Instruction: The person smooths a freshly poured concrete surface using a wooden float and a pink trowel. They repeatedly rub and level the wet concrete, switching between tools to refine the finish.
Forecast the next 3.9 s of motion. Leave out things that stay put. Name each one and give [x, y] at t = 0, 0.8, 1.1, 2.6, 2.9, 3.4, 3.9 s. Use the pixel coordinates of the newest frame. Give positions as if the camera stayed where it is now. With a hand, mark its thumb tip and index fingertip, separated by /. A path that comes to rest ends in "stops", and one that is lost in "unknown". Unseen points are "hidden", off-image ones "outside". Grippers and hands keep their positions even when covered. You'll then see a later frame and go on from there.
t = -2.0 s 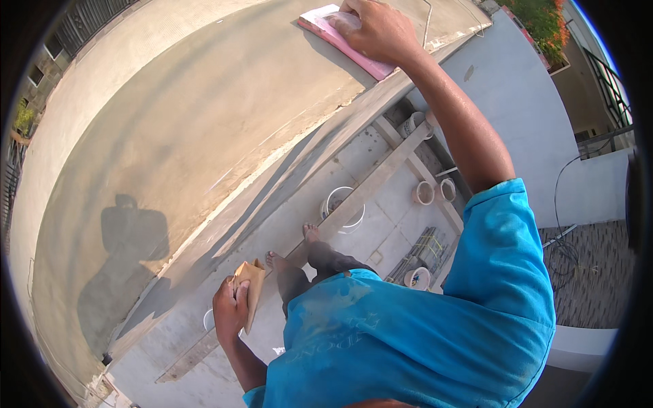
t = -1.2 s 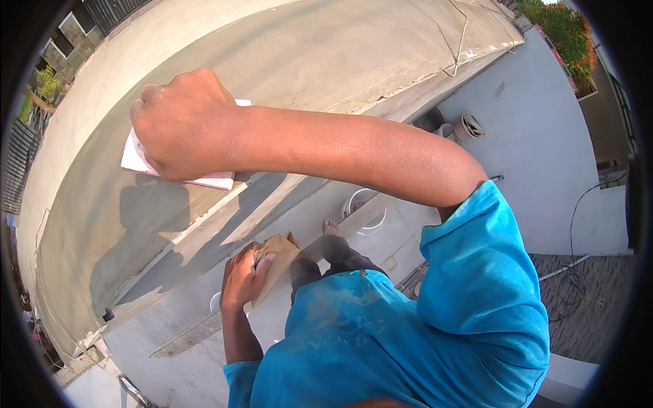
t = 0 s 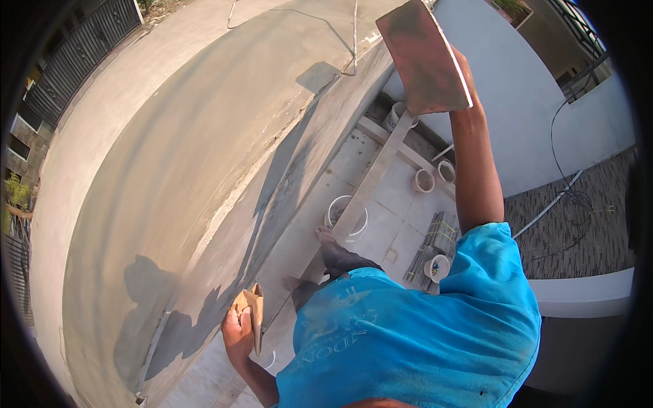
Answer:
pink sponge trowel: [424, 57] [362, 10] [274, 28] [326, 50] [310, 48] [301, 59] [416, 111]
tan wooden float: [251, 314] [291, 103] [271, 185] [264, 286] [270, 314] [269, 309] [191, 404]
left hand: [245, 309]/[243, 305] [275, 66]/[286, 47] [219, 175]/[257, 132] [260, 280]/[262, 290] [252, 309]/[259, 311] [253, 303]/[256, 304] outside/[172, 400]
right hand: [420, 45]/[407, 43] outside [289, 9]/[290, 5] [327, 38]/[313, 29] [323, 40]/[311, 28] [318, 50]/[304, 35] [419, 100]/[416, 102]

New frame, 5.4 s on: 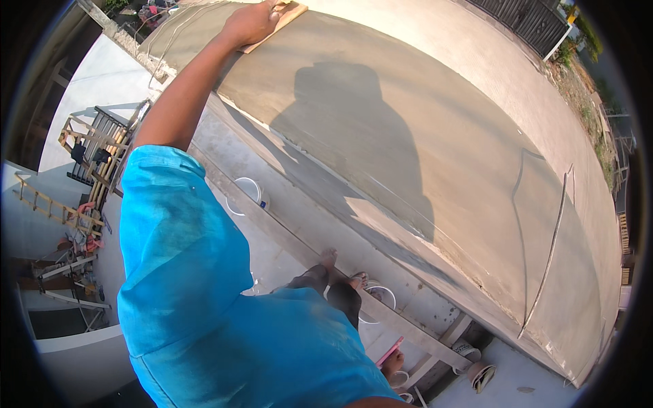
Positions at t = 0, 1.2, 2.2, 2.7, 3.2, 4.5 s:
pink sponge trowel: [389, 353] [391, 341] [402, 316] [429, 339] [475, 310] [249, 131]
tan wooden float: [276, 22] [250, 47] [289, 215] [256, 259] [247, 257] [242, 284]
left hand: [269, 17]/[266, 6] [258, 39]/[253, 33] [282, 210]/[278, 199] [253, 250]/[249, 249] [246, 248]/[244, 241] [237, 277]/[236, 274]
right hand: [397, 348]/[392, 353] [400, 332]/[394, 338] [407, 308]/[407, 309] [411, 348]/[449, 330] [465, 310]/[497, 307] [250, 133]/[259, 107]

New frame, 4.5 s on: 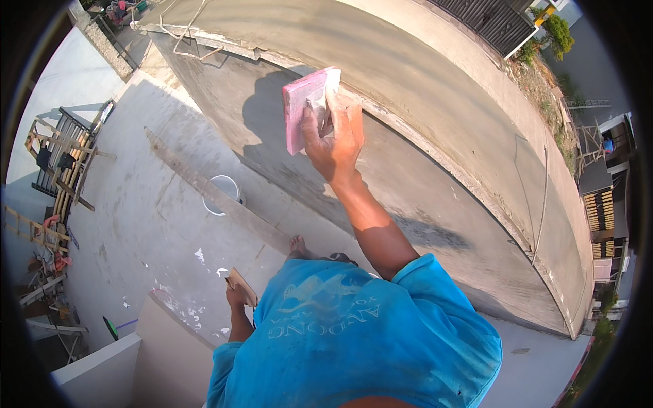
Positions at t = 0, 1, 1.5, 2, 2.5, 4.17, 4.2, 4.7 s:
pink sponge trowel: [310, 108] [257, 85] [284, 130] [291, 189] [317, 208] [478, 310] [481, 312] [492, 324]
tan wooden float: [243, 287] [246, 286] [240, 288] [236, 273] [247, 266] [372, 255] [371, 255] [383, 250]
left hand: [236, 280]/[233, 277] [238, 281]/[233, 279] [231, 283]/[228, 280] [229, 270]/[224, 267] [241, 264]/[239, 262] [370, 254]/[369, 248] [371, 253]/[370, 247] [381, 248]/[379, 243]
right hand: [307, 111]/[327, 86] [258, 86]/[268, 60] [295, 111]/[279, 97] [314, 177]/[292, 166] [330, 202]/[319, 183] [482, 324]/[481, 300] [488, 323]/[488, 298] [492, 346]/[502, 327]

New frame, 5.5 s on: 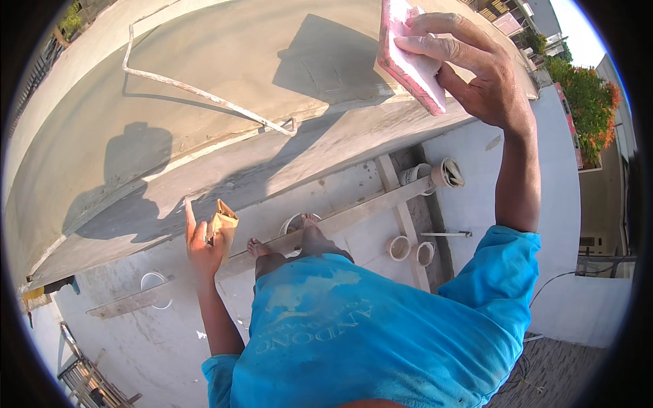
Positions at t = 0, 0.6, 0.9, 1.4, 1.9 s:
pink sponge trowel: [411, 53] [326, 47] [380, 41] [372, 56] [337, 214]
tan wooden float: [222, 228] [277, 309] [285, 320] [254, 301] [245, 300]
left hand: [217, 235]/[210, 234] [268, 308]/[261, 309] [270, 318]/[273, 320] [243, 302]/[244, 300] [237, 296]/[236, 294]
right hand: [440, 69]/[411, 44] [352, 49]/[321, 49] [392, 36]/[360, 31] [369, 47]/[344, 36] [359, 218]/[332, 186]

